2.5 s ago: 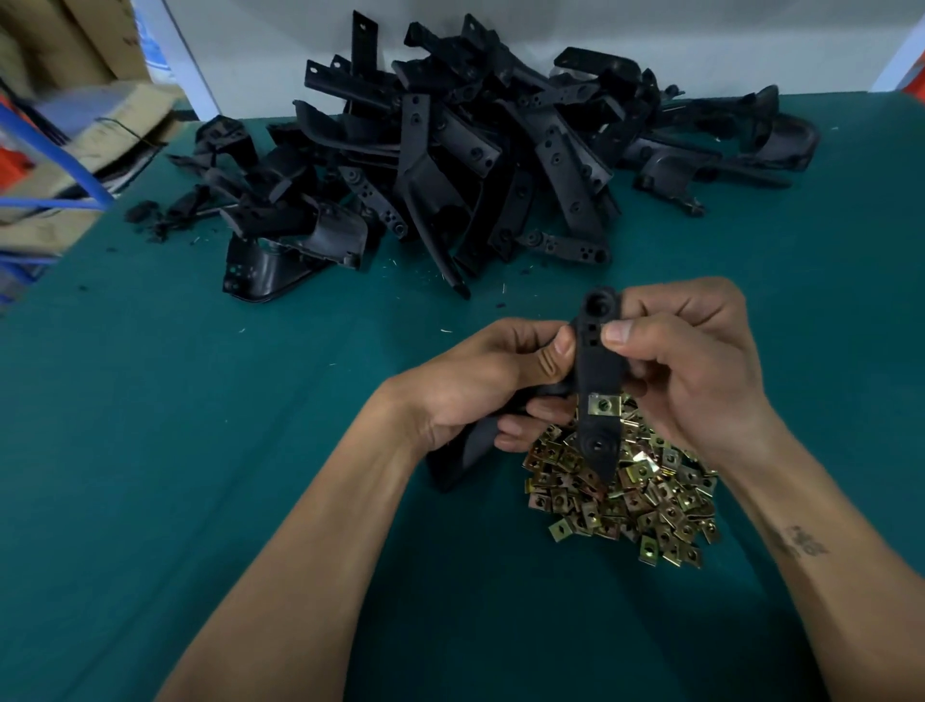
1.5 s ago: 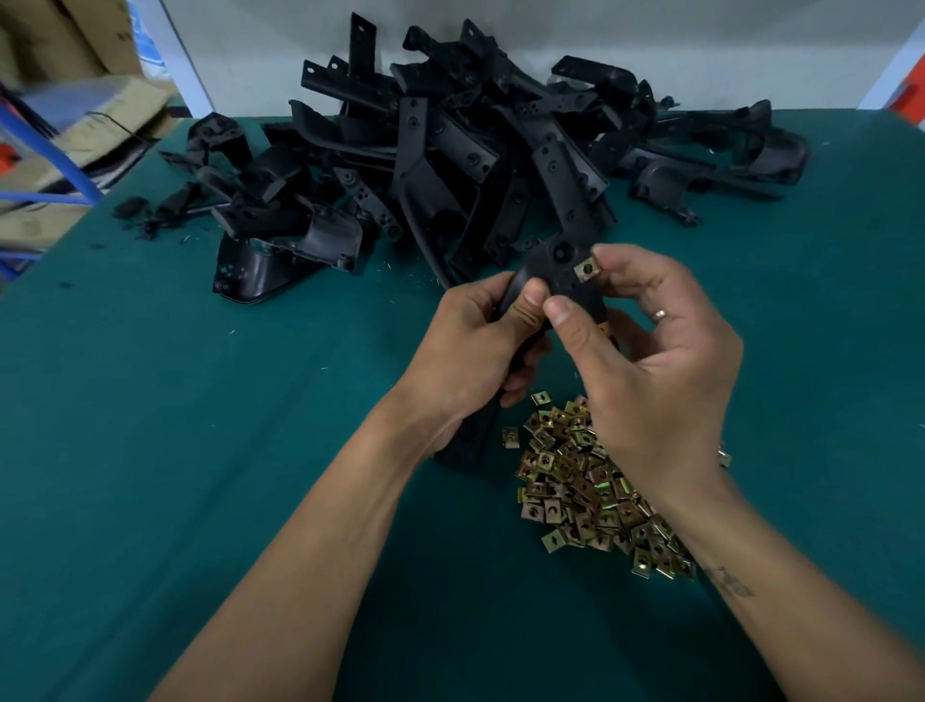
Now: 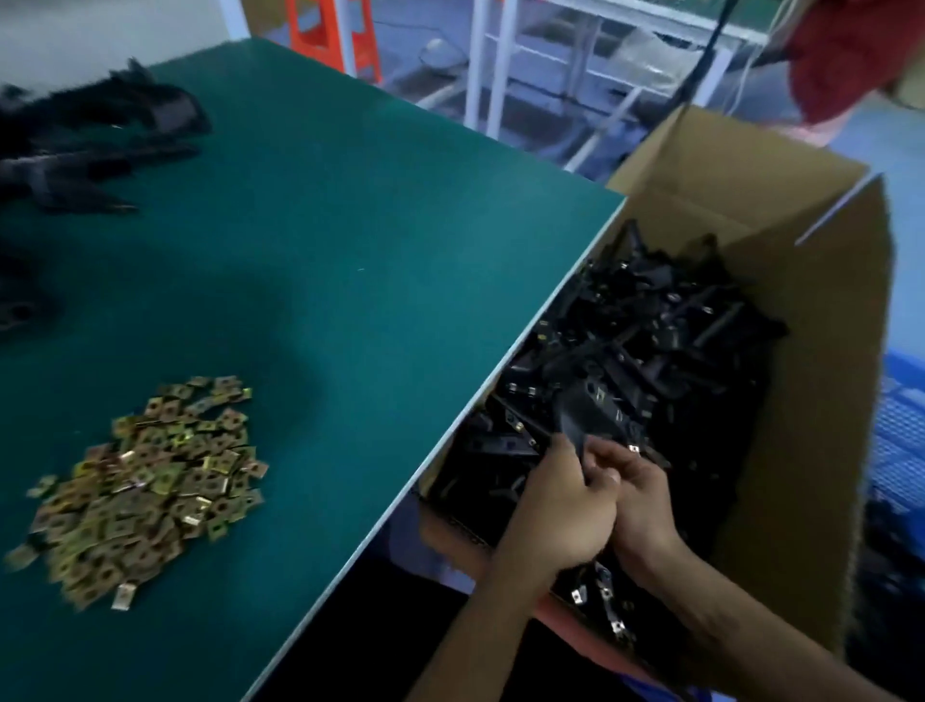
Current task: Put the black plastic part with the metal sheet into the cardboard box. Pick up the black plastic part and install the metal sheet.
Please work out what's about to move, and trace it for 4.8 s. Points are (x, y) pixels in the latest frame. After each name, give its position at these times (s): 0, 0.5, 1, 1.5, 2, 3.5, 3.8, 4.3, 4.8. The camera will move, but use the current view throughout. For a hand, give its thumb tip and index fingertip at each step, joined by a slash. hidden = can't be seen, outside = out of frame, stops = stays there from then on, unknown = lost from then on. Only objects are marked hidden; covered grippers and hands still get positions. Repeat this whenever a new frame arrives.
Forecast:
black plastic bracket: (35, 314) (35, 314) (35, 314) (30, 309) outside outside outside outside outside
left hand: (601, 457)/(579, 440) (605, 528)/(592, 526) (22, 389)/(49, 370) outside outside outside outside outside outside

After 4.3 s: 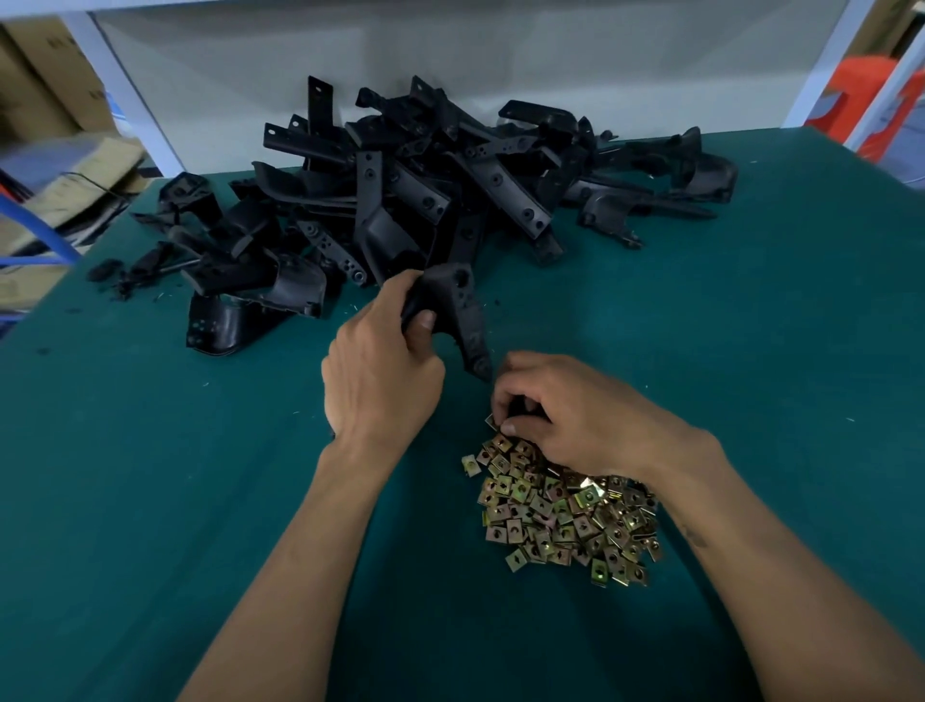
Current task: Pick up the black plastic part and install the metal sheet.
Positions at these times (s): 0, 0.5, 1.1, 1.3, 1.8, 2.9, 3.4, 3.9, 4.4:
black plastic bracket: (449, 304) (447, 299) (462, 304) (479, 314) (475, 311) (462, 303) (462, 305) (462, 305) (453, 303)
brass metal clip: hidden hidden hidden hidden (522, 330) (499, 331) (497, 332) (497, 339) (482, 342)
left hand: (417, 316)/(417, 269) (420, 311)/(424, 277) (428, 318)/(437, 290) (446, 321)/(449, 288) (455, 290)/(455, 297) (451, 282)/(439, 304) (463, 284)/(442, 307) (464, 291)/(435, 308) (454, 292)/(426, 314)
right hand: (497, 422)/(495, 422) (488, 418)/(486, 412) (519, 338)/(515, 334) (527, 329)/(524, 323) (525, 332)/(518, 315) (504, 334)/(508, 319) (499, 343)/(507, 333) (495, 342)/(507, 336) (495, 351)/(500, 347)

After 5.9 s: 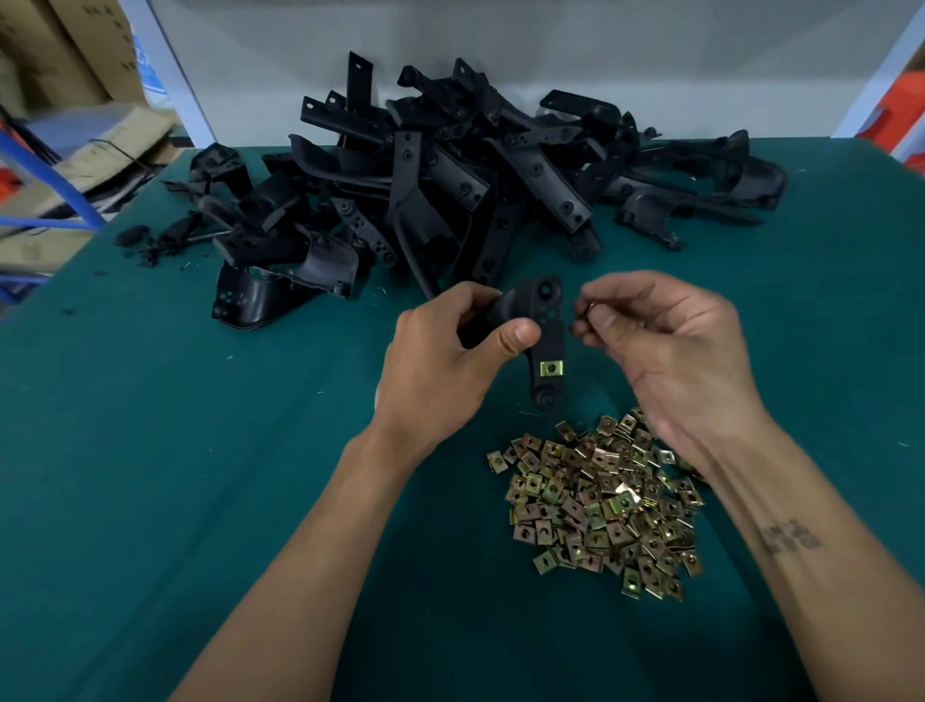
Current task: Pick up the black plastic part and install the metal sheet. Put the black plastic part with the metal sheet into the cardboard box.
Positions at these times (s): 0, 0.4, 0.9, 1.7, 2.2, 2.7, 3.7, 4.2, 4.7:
black plastic bracket: (526, 318) (528, 316) (532, 316) (540, 327) (538, 322) (522, 308) outside hidden hidden
brass metal clip: (551, 369) (551, 366) (551, 367) (564, 383) (566, 375) (552, 359) outside hidden hidden
brass metal clip: (590, 308) (577, 308) (571, 308) (584, 332) (579, 329) (553, 317) outside hidden hidden
left hand: (538, 305)/(507, 307) (535, 310)/(510, 308) (538, 312)/(511, 307) (564, 329)/(514, 310) (565, 324)/(507, 305) (549, 312)/(487, 303) outside unknown
right hand: (587, 321)/(588, 294) (586, 321)/(585, 291) (577, 321)/(579, 294) (587, 325)/(603, 290) (580, 320)/(600, 278) (577, 315)/(582, 267) outside outside outside

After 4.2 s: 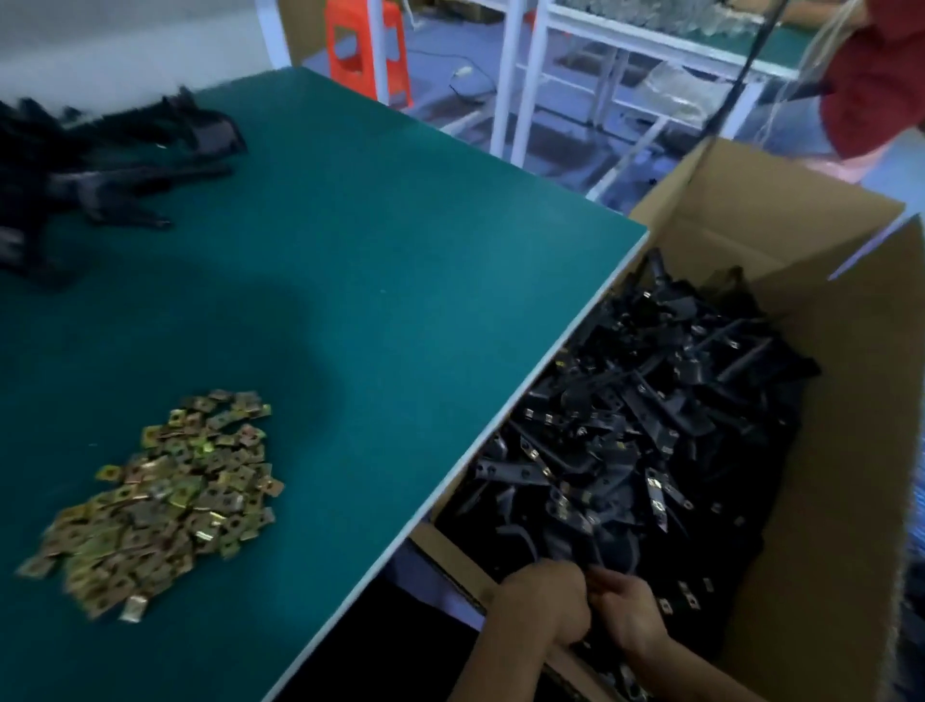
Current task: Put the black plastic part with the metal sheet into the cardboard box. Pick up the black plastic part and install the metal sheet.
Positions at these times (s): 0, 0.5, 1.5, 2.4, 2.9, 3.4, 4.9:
right hand: (593, 604)/(582, 576) (324, 311)/(386, 351) outside (10, 545)/outside (17, 524)/(13, 518) outside outside

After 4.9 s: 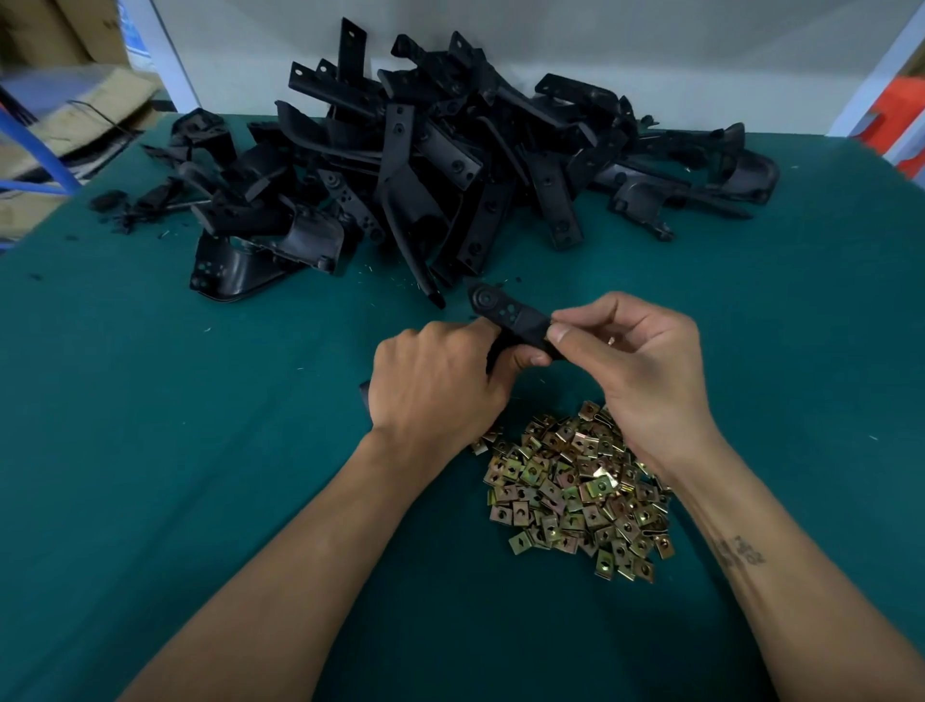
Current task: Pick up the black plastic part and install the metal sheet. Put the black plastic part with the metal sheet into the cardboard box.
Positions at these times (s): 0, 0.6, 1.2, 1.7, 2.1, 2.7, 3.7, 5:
black plastic bracket: (506, 330) (508, 331) (503, 325) (505, 328) (517, 336) (543, 352) (532, 353) outside
brass metal clip: (554, 327) (552, 335) (548, 322) (549, 325) (563, 337) (584, 374) (574, 371) outside
brass metal clip: hidden hidden hidden (602, 400) (606, 334) (555, 314) (530, 333) outside
left hand: (548, 343)/(484, 348) (544, 339)/(485, 347) (539, 335)/(478, 350) (540, 337)/(477, 351) (552, 346)/(485, 359) (575, 379)/(524, 361) (541, 350)/(493, 379) outside
right hand: (551, 325)/(553, 321) (564, 347)/(561, 339) (623, 414)/(616, 385) (599, 401)/(606, 400) (605, 345)/(598, 322) (554, 314)/(566, 308) (556, 342)/(540, 334) outside

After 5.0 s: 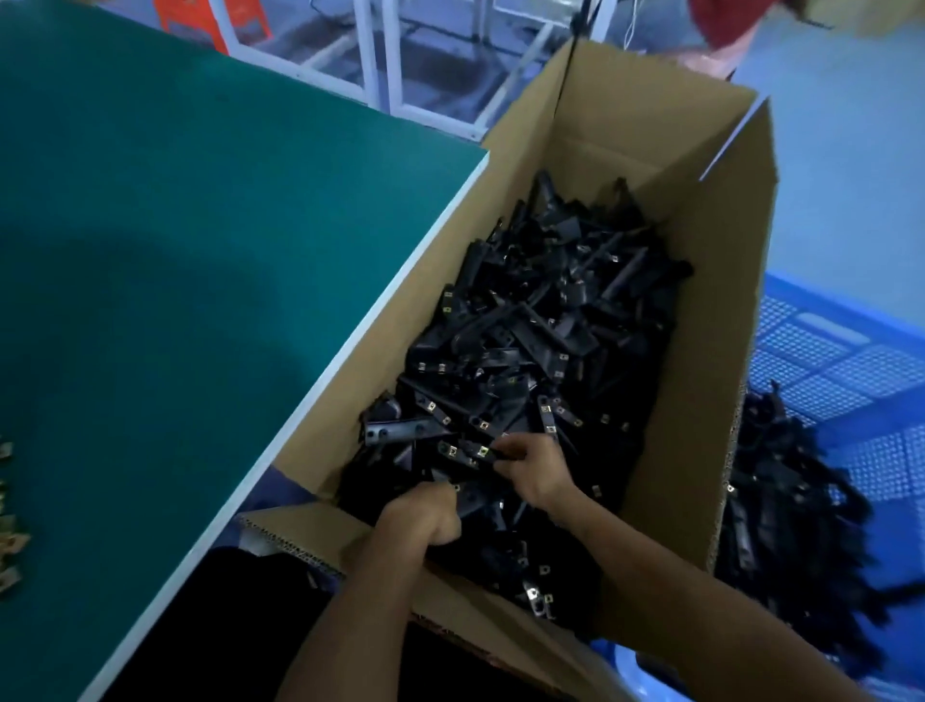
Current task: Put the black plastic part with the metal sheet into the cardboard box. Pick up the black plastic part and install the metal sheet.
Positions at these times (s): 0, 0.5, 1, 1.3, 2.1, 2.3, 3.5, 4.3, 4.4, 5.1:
left hand: (452, 526)/(448, 513) (468, 484)/(455, 473) outside outside outside outside outside outside outside outside
right hand: (502, 464)/(494, 448) (562, 435)/(544, 425) outside outside outside outside outside outside outside outside

